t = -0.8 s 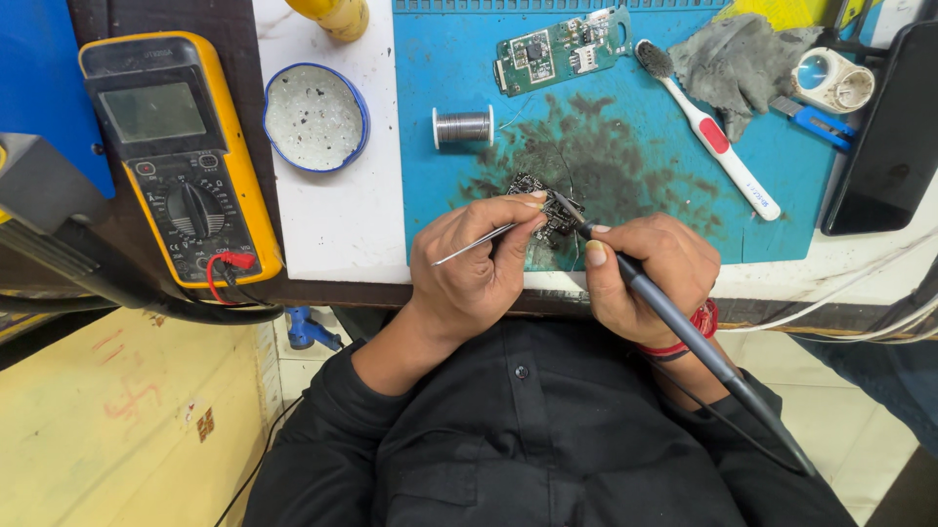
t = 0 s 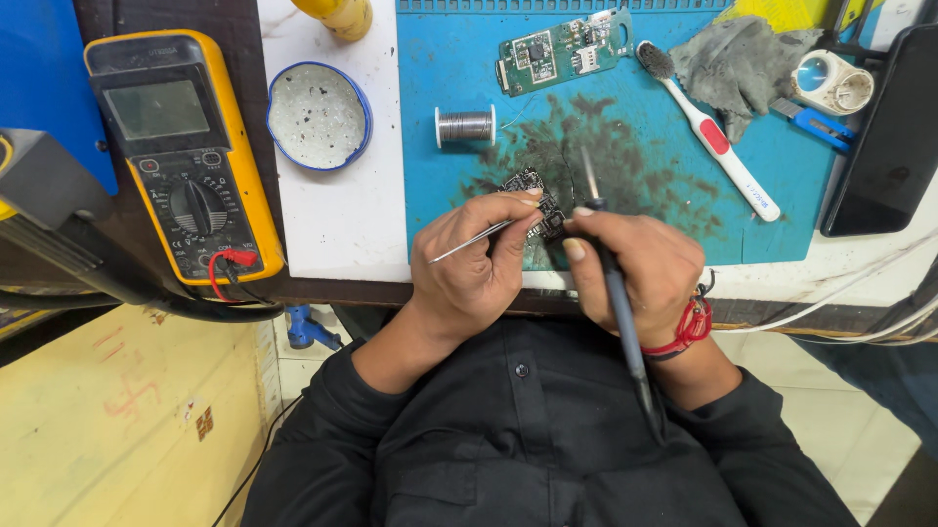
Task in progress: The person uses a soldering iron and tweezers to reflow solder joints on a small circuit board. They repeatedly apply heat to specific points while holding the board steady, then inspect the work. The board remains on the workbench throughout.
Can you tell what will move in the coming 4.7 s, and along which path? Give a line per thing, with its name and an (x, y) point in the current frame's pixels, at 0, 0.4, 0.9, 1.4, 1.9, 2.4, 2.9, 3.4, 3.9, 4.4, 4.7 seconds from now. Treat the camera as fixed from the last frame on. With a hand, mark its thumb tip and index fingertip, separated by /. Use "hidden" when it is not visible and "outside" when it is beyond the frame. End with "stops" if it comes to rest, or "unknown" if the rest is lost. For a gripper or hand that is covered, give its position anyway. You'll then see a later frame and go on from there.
grey soldering iron: (617, 290) (679, 300) (663, 309) (663, 309) (602, 273) (581, 250) (587, 249) (597, 248) (672, 265) (688, 280) (682, 285)
metal tweezers: (484, 236) (470, 234) (478, 233) (478, 233) (435, 234) (278, 193) (289, 149) (277, 155) (426, 192) (456, 207) (462, 209)
small black circuit board: (533, 205) (533, 205) (533, 205) (533, 205) (530, 204) (519, 183) stops
left hand: (535, 214)/(523, 204) (527, 213)/(512, 204) (529, 212)/(515, 206) (530, 212)/(516, 206) (507, 210)/(489, 195) (323, 156)/(302, 134) (334, 118)/(315, 102) (324, 120)/(310, 107) (482, 180)/(477, 169) (511, 193)/(507, 184) (516, 197)/(511, 185)
right hand: (576, 233)/(589, 214) (609, 238)/(623, 226) (594, 248)/(609, 244) (595, 248)/(610, 244) (573, 230)/(569, 203) (527, 221)/(550, 178) (533, 218)/(557, 180) (546, 214)/(567, 177) (611, 215)/(631, 190) (621, 222)/(629, 216) (609, 226)/(618, 227)

